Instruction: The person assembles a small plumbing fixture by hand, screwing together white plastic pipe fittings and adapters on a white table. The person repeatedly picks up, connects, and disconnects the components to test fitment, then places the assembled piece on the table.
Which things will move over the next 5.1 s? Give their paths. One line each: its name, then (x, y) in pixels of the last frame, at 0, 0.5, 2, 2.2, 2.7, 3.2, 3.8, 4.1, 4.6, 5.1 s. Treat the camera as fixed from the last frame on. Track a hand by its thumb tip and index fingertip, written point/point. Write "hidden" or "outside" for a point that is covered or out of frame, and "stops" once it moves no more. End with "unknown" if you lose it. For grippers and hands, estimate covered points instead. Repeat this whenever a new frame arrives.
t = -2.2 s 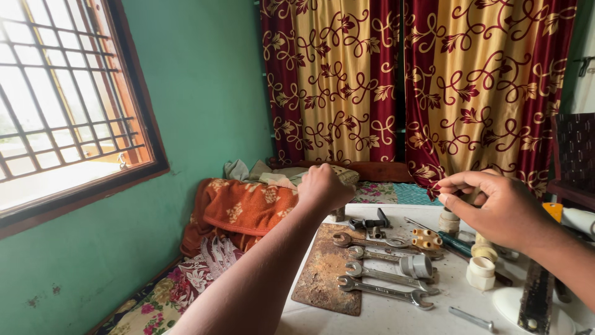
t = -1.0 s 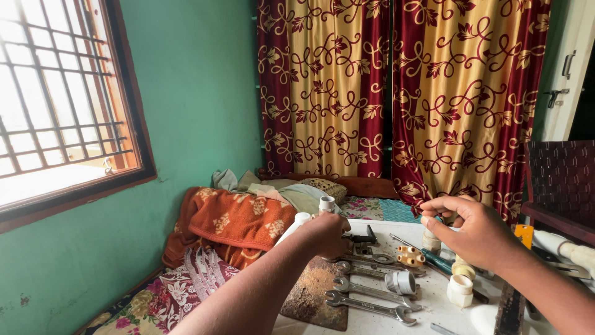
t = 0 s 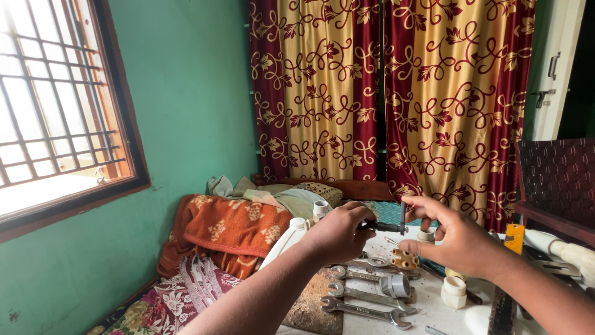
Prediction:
black plastic tap with T-handle: (384, 226) (388, 226) (393, 224) (393, 223) (396, 222) (386, 214) (242, 226) outside outside hidden
left hand: (373, 234)/(372, 221) (376, 234)/(372, 207) (379, 227)/(373, 214) (381, 226)/(378, 213) (385, 227)/(379, 213) (373, 218)/(368, 205) (228, 230)/(234, 224) outside outside outside
right hand: (399, 242)/(403, 195) (401, 240)/(403, 199) (397, 238)/(402, 231) (398, 235)/(408, 230) (401, 233)/(421, 229) (394, 236)/(401, 198) (403, 235)/(404, 205) (408, 234)/(409, 208) (409, 231)/(412, 207) (403, 234)/(405, 210)

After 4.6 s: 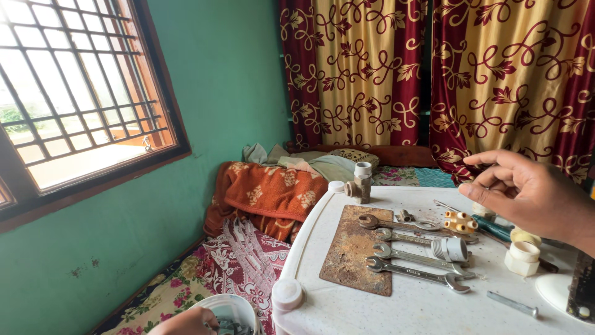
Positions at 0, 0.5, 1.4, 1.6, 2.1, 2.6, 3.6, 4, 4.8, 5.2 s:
metal pipe fitting with white adapter: (361, 183) (361, 183) (366, 172) (362, 172) (360, 175) (361, 177) (364, 175) (363, 175) (458, 187) (451, 188)
left hand: (211, 332)/(211, 325) (221, 302)/(217, 298) (372, 181)/(344, 159) (372, 184)/(343, 162) (369, 199)/(344, 179) (364, 207)/(348, 182) (377, 186)/(351, 184) (375, 187)/(350, 188) (443, 212)/(429, 185) (438, 210)/(420, 189)
right hand: (464, 193)/(467, 167) (458, 195)/(460, 170) (456, 195)/(457, 170) (456, 195)/(457, 169) (458, 194)/(459, 170) (457, 194)/(459, 170) (456, 193)/(457, 171) (456, 194)/(457, 174) (440, 206)/(444, 176) (443, 207)/(447, 175)

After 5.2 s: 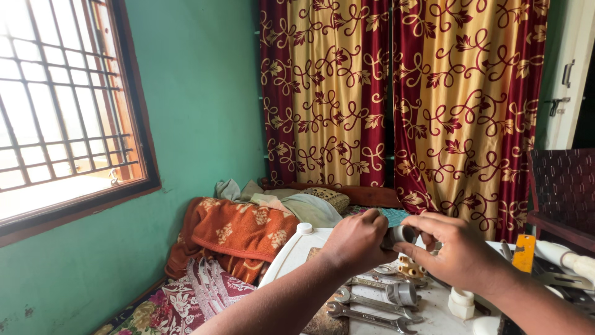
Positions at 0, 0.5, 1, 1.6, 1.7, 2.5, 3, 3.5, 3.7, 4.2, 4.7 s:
metal pipe fitting with white adapter: (398, 235) (395, 235) (399, 241) (402, 257) (402, 259) (387, 239) (372, 230) (375, 235) stops
cream multi-plug adapter: (411, 267) (411, 267) (411, 267) (411, 267) (411, 267) (411, 267) (411, 267) (408, 262) (404, 239) (407, 222) (397, 232)
left hand: (395, 253)/(379, 233) (393, 252)/(378, 228) (410, 249)/(391, 234) (413, 280)/(398, 251) (412, 282)/(400, 252) (386, 262)/(374, 237) (373, 253)/(361, 232) (373, 257)/(364, 230) (373, 258)/(363, 231) stops
right hand: (397, 251)/(400, 222) (399, 250)/(399, 221) (402, 224)/(420, 230) (409, 241)/(433, 252) (410, 242)/(435, 253) (412, 223)/(415, 221) (414, 261)/(414, 238) (408, 273)/(402, 247) (404, 252)/(400, 227) (413, 235)/(407, 210) (408, 243)/(397, 220)

